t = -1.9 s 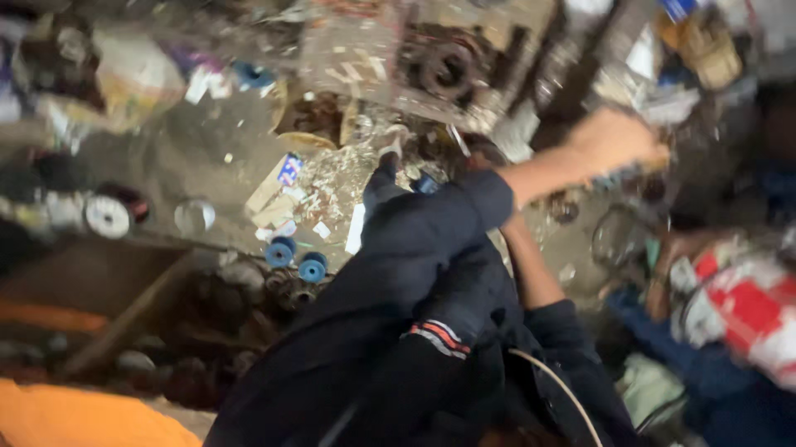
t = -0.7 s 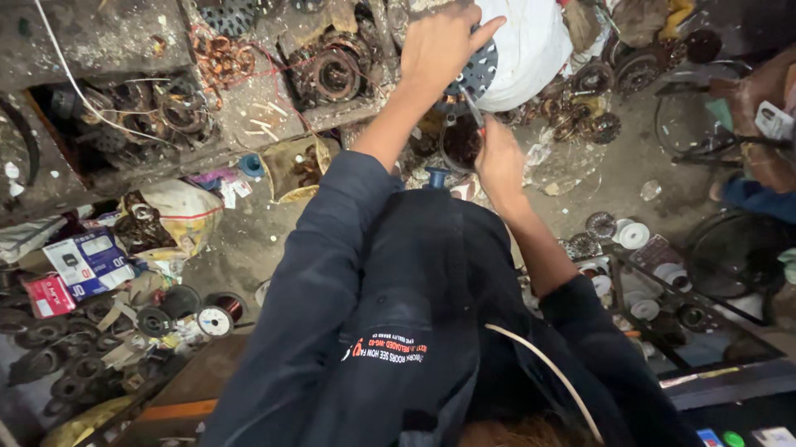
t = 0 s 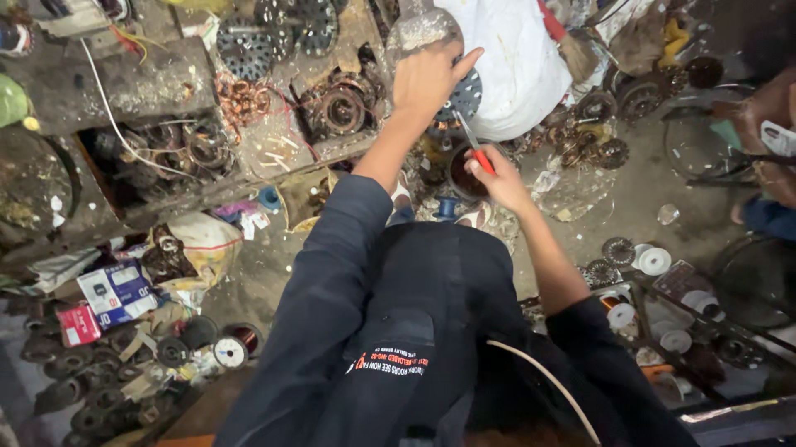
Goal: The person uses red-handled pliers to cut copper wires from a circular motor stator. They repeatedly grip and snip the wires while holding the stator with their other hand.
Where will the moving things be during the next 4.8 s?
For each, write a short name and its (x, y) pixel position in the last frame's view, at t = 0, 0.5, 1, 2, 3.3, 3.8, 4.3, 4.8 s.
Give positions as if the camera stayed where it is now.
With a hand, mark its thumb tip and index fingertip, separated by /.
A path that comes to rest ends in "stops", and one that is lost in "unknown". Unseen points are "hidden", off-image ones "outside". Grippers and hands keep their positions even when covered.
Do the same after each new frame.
red-handled pliers: (476, 149) (485, 143) (462, 169) (449, 142) (461, 143) (433, 146) (425, 143) (447, 155)
circular motor stator with copper windings: (453, 93) (453, 88) (449, 88) (445, 87) (446, 84) (422, 92) (419, 78) (437, 81)
left hand: (480, 55)/(454, 61) (481, 50)/(452, 53) (475, 48)/(445, 55) (471, 44)/(441, 49) (449, 40)/(436, 50) (457, 52)/(436, 54) (453, 33)/(428, 34) (456, 35)/(437, 35)
right hand: (475, 164)/(475, 157) (489, 155)/(494, 138) (467, 177)/(444, 172) (451, 149)/(455, 145) (465, 157)/(471, 147) (427, 163)/(444, 150) (420, 151)/(412, 146) (455, 167)/(436, 163)

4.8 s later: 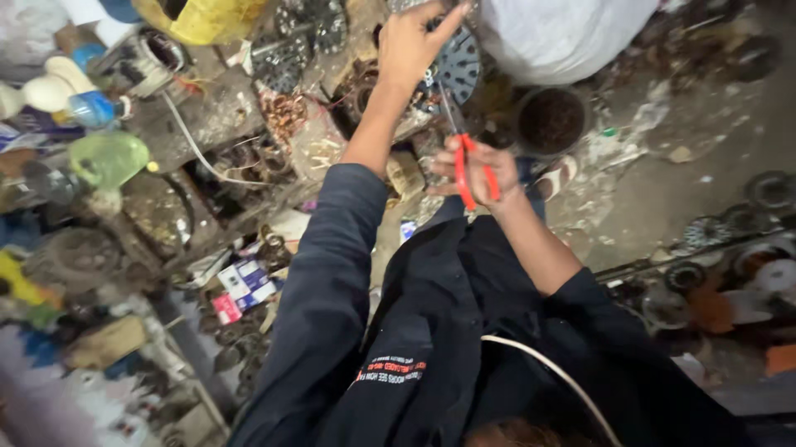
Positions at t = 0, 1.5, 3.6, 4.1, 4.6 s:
red-handled pliers: (463, 142) (457, 156) (509, 152) (498, 131) (510, 133)
circular motor stator with copper windings: (448, 65) (455, 93) (492, 64) (487, 57) (489, 67)
left hand: (458, 12)/(442, 15) (497, 36)/(467, 51) outside outside (537, 18)/(501, 17)
right hand: (473, 153)/(453, 151) (451, 168)/(453, 170) (502, 163)/(517, 159) (499, 141)/(513, 143) (509, 147)/(518, 143)

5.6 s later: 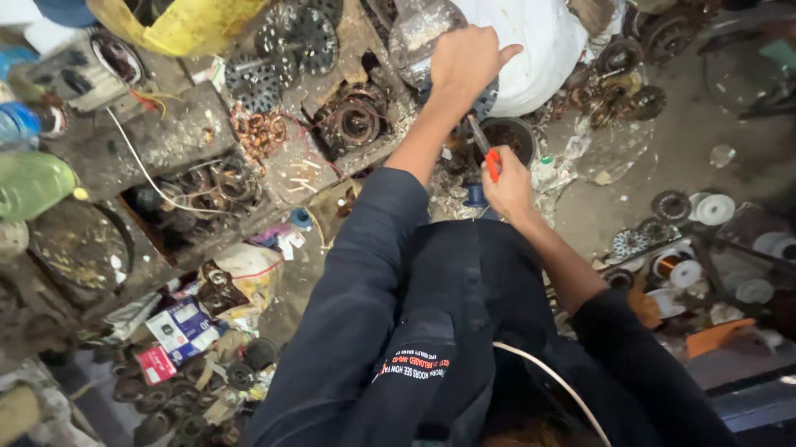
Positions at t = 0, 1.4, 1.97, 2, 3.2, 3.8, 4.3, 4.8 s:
red-handled pliers: (489, 153) (475, 152) (473, 127) (469, 127) (496, 134) (474, 162) (467, 141) (452, 133)
circular motor stator with copper windings: (466, 89) (455, 88) (450, 67) (447, 68) (457, 80) (450, 77) (460, 67) (446, 66)
left hand: (520, 53)/(480, 57) (509, 55)/(468, 53) (499, 33)/(454, 35) (498, 31)/(454, 34) (503, 42)/(459, 35) (505, 44)/(466, 38) (513, 39)/(472, 38) (506, 24)/(463, 27)
right hand: (484, 166)/(491, 155) (471, 156)/(475, 149) (461, 142)/(462, 149) (458, 139)/(462, 150) (497, 148)/(502, 139) (476, 172)/(466, 177) (478, 161)/(455, 153) (463, 134)/(430, 134)

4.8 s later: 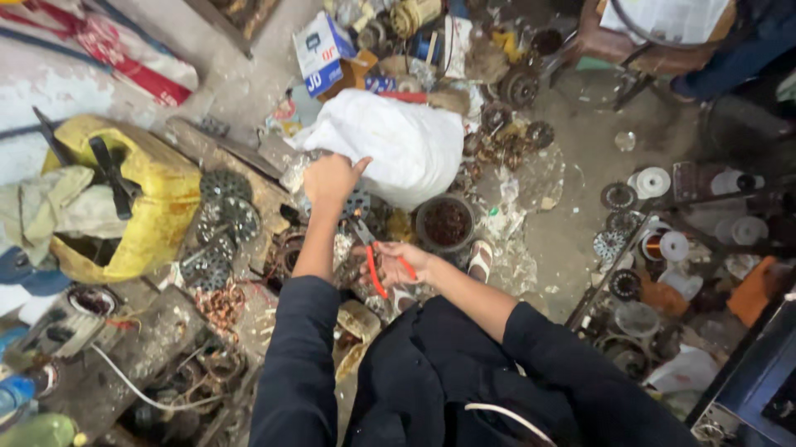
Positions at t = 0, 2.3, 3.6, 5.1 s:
red-handled pliers: (372, 246) (426, 236) (397, 223) (392, 245)
right hand: (380, 243)/(356, 253) (431, 239)/(428, 231) (401, 234)/(398, 216) (393, 242)/(391, 238)

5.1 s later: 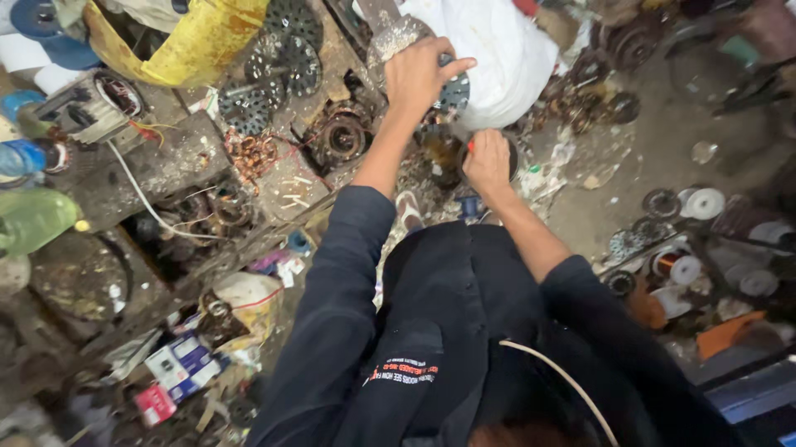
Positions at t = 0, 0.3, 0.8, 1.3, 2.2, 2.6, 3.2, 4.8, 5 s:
red-handled pliers: (470, 145) (480, 140) (394, 158) (329, 171) (558, 260) (521, 190) (478, 160) (470, 166) (475, 161)
circular motor stator with copper windings: (440, 91) (443, 95) (442, 91) (459, 97) (428, 81) (428, 92) (428, 106) hidden hidden
left hand: (472, 62)/(446, 58) (474, 56)/(448, 51) (464, 67)/(435, 61) (479, 70)/(453, 66) (464, 40)/(437, 37) unknown
right hand: (472, 142)/(474, 136) (472, 148)/(480, 142) (403, 201)/(410, 199) (331, 180)/(330, 174) (552, 239)/(550, 248) (515, 192)/(513, 194) (476, 168)/(480, 160) (465, 173)/(469, 160) (467, 168)/(469, 154)

